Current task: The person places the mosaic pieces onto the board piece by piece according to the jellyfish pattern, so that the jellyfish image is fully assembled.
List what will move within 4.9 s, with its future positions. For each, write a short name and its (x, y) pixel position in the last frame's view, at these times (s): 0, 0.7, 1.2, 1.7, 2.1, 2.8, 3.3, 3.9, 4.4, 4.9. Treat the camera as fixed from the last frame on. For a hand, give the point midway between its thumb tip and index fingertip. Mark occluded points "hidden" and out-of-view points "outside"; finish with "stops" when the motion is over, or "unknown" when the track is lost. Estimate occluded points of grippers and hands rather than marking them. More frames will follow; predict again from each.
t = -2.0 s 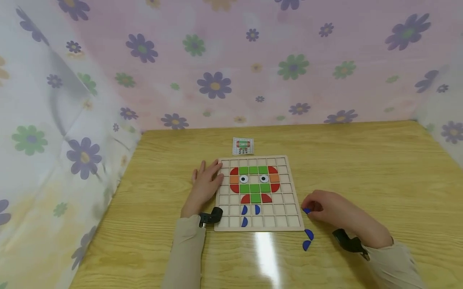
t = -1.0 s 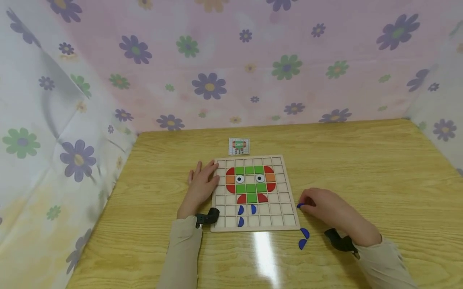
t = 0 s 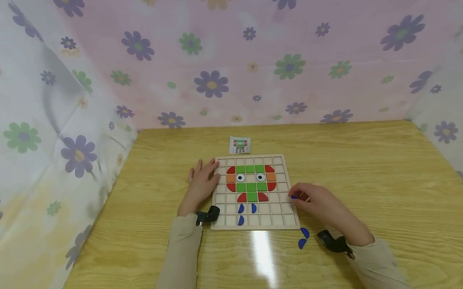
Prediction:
blue semicircle mosaic piece: (294, 197) (278, 204) (273, 208) (263, 214) (259, 217) (257, 221) stops
right hand: (295, 200) (278, 207) (274, 205) (266, 210) (261, 215) (258, 217) (258, 217) (260, 220) (262, 211) (277, 210)

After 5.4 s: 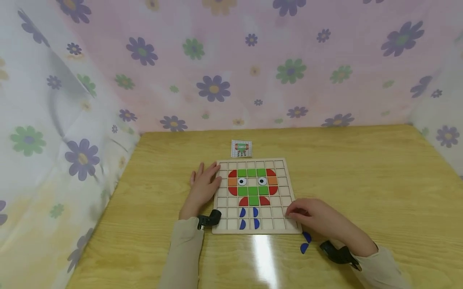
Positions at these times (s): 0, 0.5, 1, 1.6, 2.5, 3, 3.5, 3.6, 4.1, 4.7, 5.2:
blue semicircle mosaic piece: (307, 237) (307, 237) (307, 236) (307, 231) (307, 214) (308, 213) (309, 213) (309, 211) (305, 202) (303, 192) (301, 187)
right hand: (293, 217) (306, 227) (311, 240) (309, 232) (311, 219) (311, 218) (309, 215) (309, 214) (305, 204) (303, 194) (299, 189)

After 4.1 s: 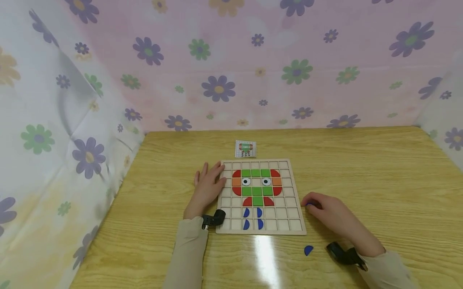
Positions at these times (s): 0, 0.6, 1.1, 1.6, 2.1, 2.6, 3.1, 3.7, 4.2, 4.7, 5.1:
blue semicircle mosaic piece: (310, 204) (308, 193) (305, 188) (290, 195) (279, 198) (273, 208) (271, 214) stops
right hand: (309, 206) (308, 196) (304, 190) (288, 199) (279, 203) (274, 208) (271, 211) (271, 211) (270, 211) (272, 211) (274, 212)

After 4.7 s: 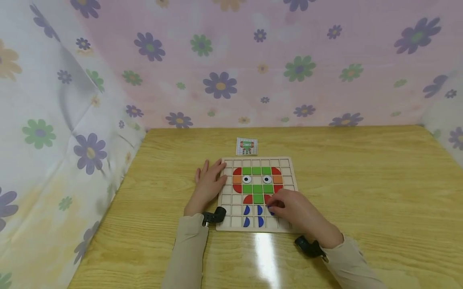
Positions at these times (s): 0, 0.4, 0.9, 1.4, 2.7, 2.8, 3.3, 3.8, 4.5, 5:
blue semicircle mosaic piece: (308, 248) (308, 248) (308, 248) (308, 248) (308, 248) (308, 248) (308, 248) (308, 250) (309, 242) (310, 235)
right hand: (272, 209) (275, 210) (274, 211) (274, 210) (285, 209) (287, 212) (302, 226) (309, 243) (312, 245) (314, 237)

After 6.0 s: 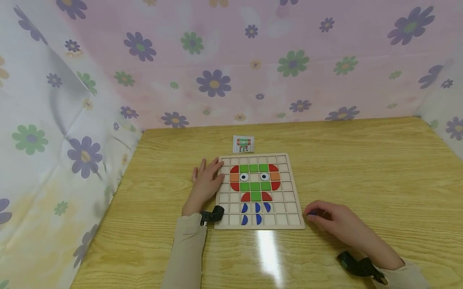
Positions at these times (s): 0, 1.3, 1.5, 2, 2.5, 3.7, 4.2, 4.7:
blue semicircle mosaic piece: (313, 213) (294, 220) (288, 222) (276, 219) (273, 221) stops
right hand: (310, 217) (295, 218) (290, 218) (278, 216) (273, 217) (273, 224) stops

